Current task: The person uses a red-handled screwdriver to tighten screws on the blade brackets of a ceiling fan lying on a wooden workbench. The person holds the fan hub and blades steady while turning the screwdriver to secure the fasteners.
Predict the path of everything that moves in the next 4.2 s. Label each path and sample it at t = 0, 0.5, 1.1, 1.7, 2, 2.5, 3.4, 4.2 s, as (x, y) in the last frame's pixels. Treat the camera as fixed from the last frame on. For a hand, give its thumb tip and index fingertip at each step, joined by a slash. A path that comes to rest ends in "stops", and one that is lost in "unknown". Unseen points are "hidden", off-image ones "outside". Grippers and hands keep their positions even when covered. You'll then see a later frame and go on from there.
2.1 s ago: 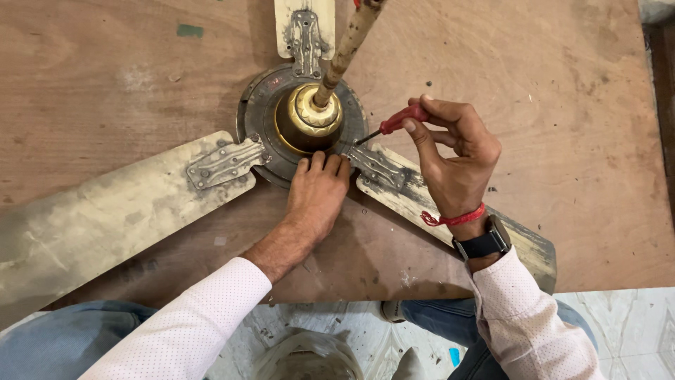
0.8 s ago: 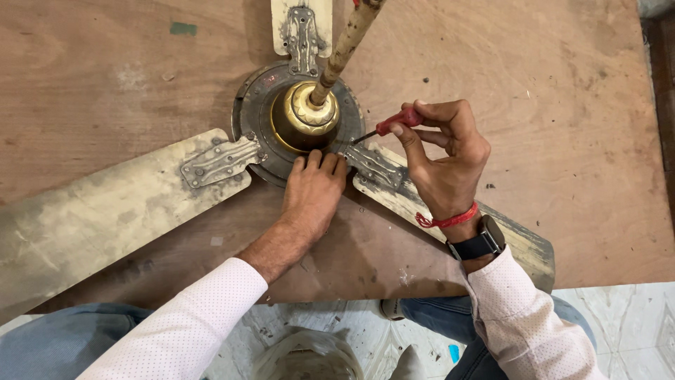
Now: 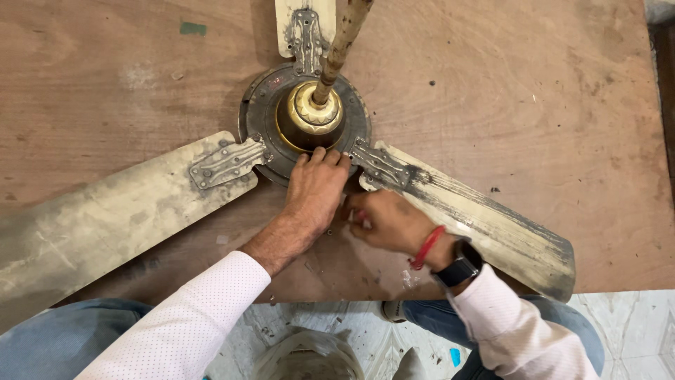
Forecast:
red-handled screwdriver: (359, 216) (341, 224) (396, 167) (380, 165) (379, 164) (377, 164) (378, 163) (435, 142)
small metal screw: hidden hidden (365, 166) (351, 158) (351, 158) (350, 158) (352, 157) hidden
right hand: (351, 229)/(348, 215) (337, 239)/(342, 232) (372, 171)/(368, 160) (361, 162)/(356, 150) (358, 163)/(358, 151) (356, 163)/(358, 152) (355, 170)/(361, 147) (450, 114)/(466, 112)

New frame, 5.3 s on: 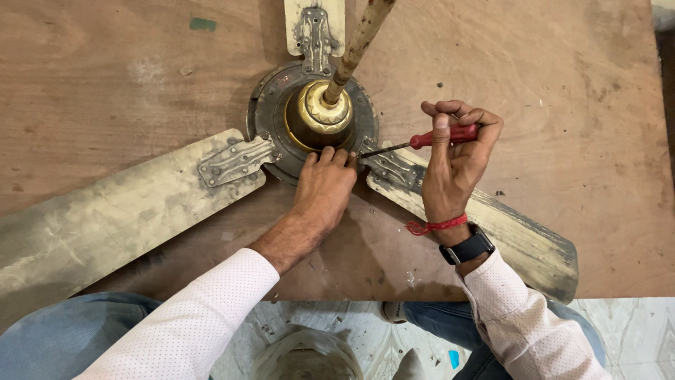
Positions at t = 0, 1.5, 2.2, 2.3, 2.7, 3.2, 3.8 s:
red-handled screwdriver: (425, 139) (424, 140) (424, 140) (424, 139) (421, 140) (409, 143) (397, 142)
right hand: (442, 117)/(459, 118) (439, 118)/(456, 119) (440, 118)/(458, 117) (440, 117)/(457, 118) (436, 116)/(453, 118) (408, 129)/(430, 117) (394, 146)/(419, 124)

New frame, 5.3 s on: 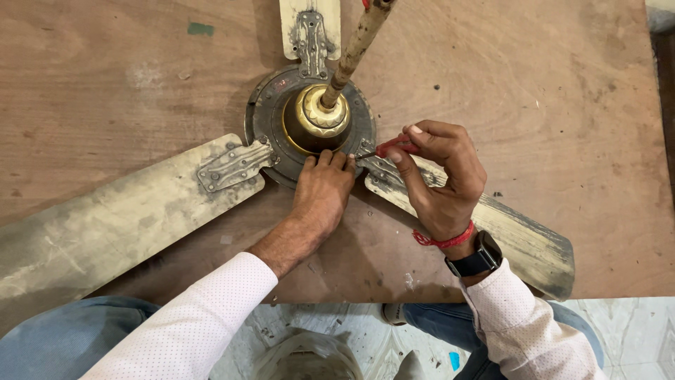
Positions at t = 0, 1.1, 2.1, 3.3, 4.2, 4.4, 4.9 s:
left hand: (338, 186)/(349, 157) (324, 203)/(345, 161) (327, 198)/(346, 161) (328, 197)/(346, 162) (328, 196)/(343, 162) (333, 190)/(346, 160) (337, 187)/(346, 162)
right hand: (393, 150)/(411, 132) (413, 140)/(420, 133) (413, 138)/(426, 143) (413, 141)/(422, 141) (413, 139)/(426, 133) (413, 138)/(427, 134) (414, 138)/(431, 138)

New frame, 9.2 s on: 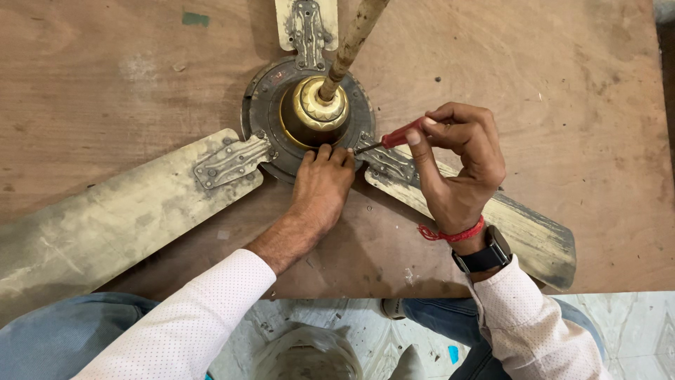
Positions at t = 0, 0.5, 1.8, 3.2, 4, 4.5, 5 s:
red-handled screwdriver: (394, 138) (394, 139) (422, 144) (425, 159) (423, 150) stops
left hand: (332, 185)/(344, 156) (337, 182)/(346, 156) (331, 201)/(345, 174) (361, 221)/(349, 177) (357, 222)/(347, 178) stops
right hand: (413, 129)/(427, 130) (413, 129)/(425, 126) (440, 134)/(456, 121) (441, 136)/(449, 127) (442, 135)/(456, 128) (440, 143)/(452, 135) (444, 144)/(460, 130)

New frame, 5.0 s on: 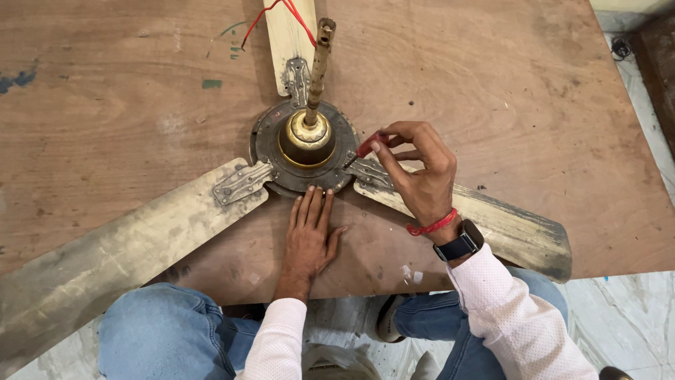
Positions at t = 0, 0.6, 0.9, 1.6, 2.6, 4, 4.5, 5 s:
red-handled screwdriver: (364, 149) (365, 150) (364, 149) (364, 152) (363, 150) (363, 158) (385, 184) (389, 231)
left hand: (345, 226)/(329, 190) (344, 226)/(329, 190) (345, 226)/(329, 190) (346, 226)/(329, 190) (346, 225)/(329, 190) (346, 227)/(330, 191) (345, 232)/(330, 194) (347, 244)/(332, 199)
right hand: (378, 142)/(384, 130) (378, 144)/(384, 132) (380, 143)/(385, 130) (377, 145)/(381, 135) (377, 144)/(383, 128) (371, 153)/(382, 141) (400, 181)/(414, 167) (396, 228)/(407, 213)

